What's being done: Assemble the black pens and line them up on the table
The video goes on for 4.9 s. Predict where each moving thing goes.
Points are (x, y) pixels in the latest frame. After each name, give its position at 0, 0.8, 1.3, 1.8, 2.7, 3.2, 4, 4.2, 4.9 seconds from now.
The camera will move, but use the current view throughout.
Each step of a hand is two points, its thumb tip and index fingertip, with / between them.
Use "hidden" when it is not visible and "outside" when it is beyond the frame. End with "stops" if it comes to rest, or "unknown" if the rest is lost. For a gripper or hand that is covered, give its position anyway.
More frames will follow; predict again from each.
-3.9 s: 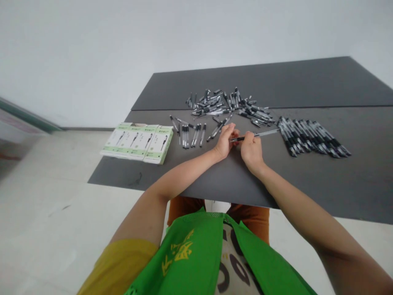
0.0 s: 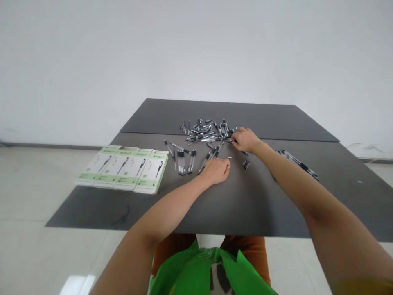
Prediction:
black gel pen: hidden hidden (235, 137) (239, 137) (228, 177) (231, 180) (232, 177) (234, 178) (234, 179)
left hand: (227, 168)/(228, 168) (227, 168)/(228, 168) (227, 167)/(228, 168) (223, 152)/(225, 146) (206, 143)/(205, 152) (197, 140)/(201, 154) (204, 144)/(206, 156) (205, 144)/(208, 157) (201, 142)/(207, 156)
right hand: (233, 144)/(233, 141) (233, 146)/(235, 143) (232, 140)/(234, 139) (236, 136)/(232, 138) (223, 176)/(221, 176) (227, 179)/(226, 177) (227, 177)/(226, 175) stops

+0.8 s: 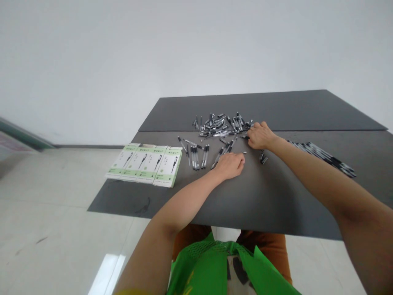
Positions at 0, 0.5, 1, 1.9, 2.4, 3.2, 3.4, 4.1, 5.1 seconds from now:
black gel pen: hidden (250, 131) (255, 130) (243, 172) (246, 175) stops
thin pen ink refill: hidden hidden hidden (223, 158) (223, 158) (228, 160) (230, 160) (228, 160) (232, 165)
left hand: (242, 163)/(243, 163) (242, 162)/(243, 163) (237, 146)/(239, 139) (219, 138)/(218, 147) (210, 135)/(214, 149) (217, 139)/(219, 151) (218, 139)/(221, 151) (214, 136)/(221, 151) (209, 137)/(219, 149)
right hand: (248, 140)/(251, 137) (247, 133)/(249, 132) (252, 129)/(247, 131) (237, 171)/(235, 171) (241, 174)/(240, 172) (242, 172)/(241, 170) (244, 172)/(242, 169) (245, 173)/(244, 171) (246, 166)/(245, 158)

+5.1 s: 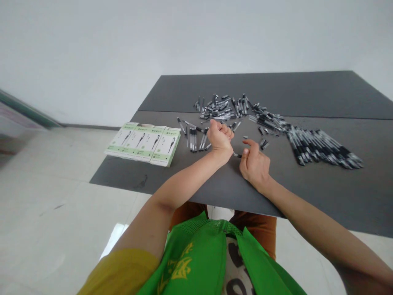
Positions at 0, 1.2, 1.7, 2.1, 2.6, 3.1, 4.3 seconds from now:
black gel pen: (246, 158) hidden (308, 132) (287, 141) (267, 148) (265, 154) (264, 158)
small silver pen tip: (245, 137) hidden hidden hidden (248, 146) (251, 153) (244, 153)
left hand: (208, 116)/(218, 131) (245, 139)/(244, 140) (236, 145)/(244, 139) (243, 147)/(241, 146) (251, 142)/(249, 144) (254, 147)/(250, 154) (243, 153)/(247, 154)

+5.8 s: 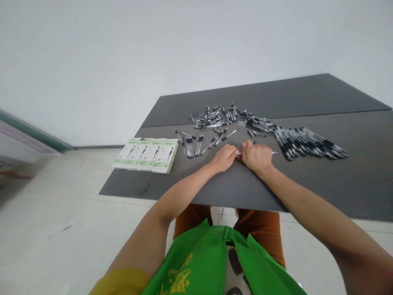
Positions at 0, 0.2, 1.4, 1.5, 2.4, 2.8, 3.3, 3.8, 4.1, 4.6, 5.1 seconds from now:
black gel pen: (257, 153) (255, 152) (258, 153) (256, 152) (259, 152) (252, 158) (257, 155) (251, 156) (252, 157) (251, 159) (247, 158)
black pen cap: hidden hidden hidden hidden hidden hidden (218, 143) (228, 156) (232, 158) (231, 159) (229, 155)
left hand: (239, 151)/(240, 158) (241, 155)/(239, 148) (239, 153)/(237, 143) (240, 153)/(239, 149) (206, 131)/(213, 128) (216, 131)/(218, 133) (218, 143)/(221, 142) (227, 156)/(232, 156) (230, 158)/(235, 158) (231, 160)/(233, 163) (234, 159)/(232, 140)
right hand: (243, 145)/(248, 148) (244, 145)/(248, 147) (244, 145)/(249, 147) (244, 145)/(248, 148) (247, 143)/(251, 149) (240, 149)/(243, 153) (245, 145)/(248, 149) (240, 148)/(244, 151) (240, 148)/(243, 150) (236, 153)/(239, 149) (238, 151)/(238, 148)

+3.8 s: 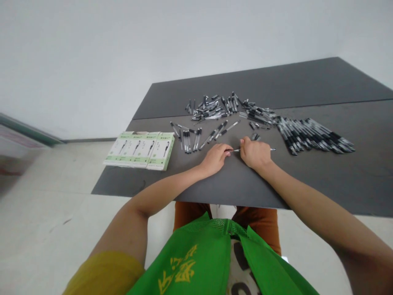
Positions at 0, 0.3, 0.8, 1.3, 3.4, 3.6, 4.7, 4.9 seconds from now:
black gel pen: (254, 150) (254, 151) (254, 153) (249, 153) (355, 125) (345, 125) hidden hidden
left hand: (228, 151)/(233, 150) (231, 153)/(236, 152) (232, 155)/(234, 158) (235, 154)/(234, 133) (230, 156)/(239, 151) stops
right hand: (241, 141)/(246, 144) (242, 142)/(245, 143) (238, 147)/(240, 142) (240, 145)/(240, 142) (365, 130)/(368, 131) (353, 125)/(358, 134) (238, 129)/(238, 121) (229, 130)/(230, 126)

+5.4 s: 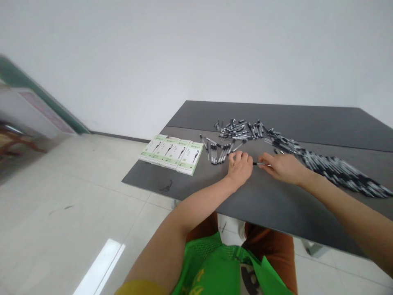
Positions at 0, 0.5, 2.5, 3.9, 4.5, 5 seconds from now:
black gel pen: (265, 165) (279, 175) (284, 183) (283, 194) stops
left hand: (249, 161)/(250, 161) (252, 160)/(251, 160) (260, 155)/(262, 149) (263, 159)/(271, 153) (263, 159)/(270, 152) (265, 158)/(272, 153)
right hand: (261, 164)/(261, 161) (261, 166)/(261, 169) (272, 173)/(277, 165) (271, 182)/(274, 183) (268, 183)/(271, 185) (267, 183)/(272, 184)

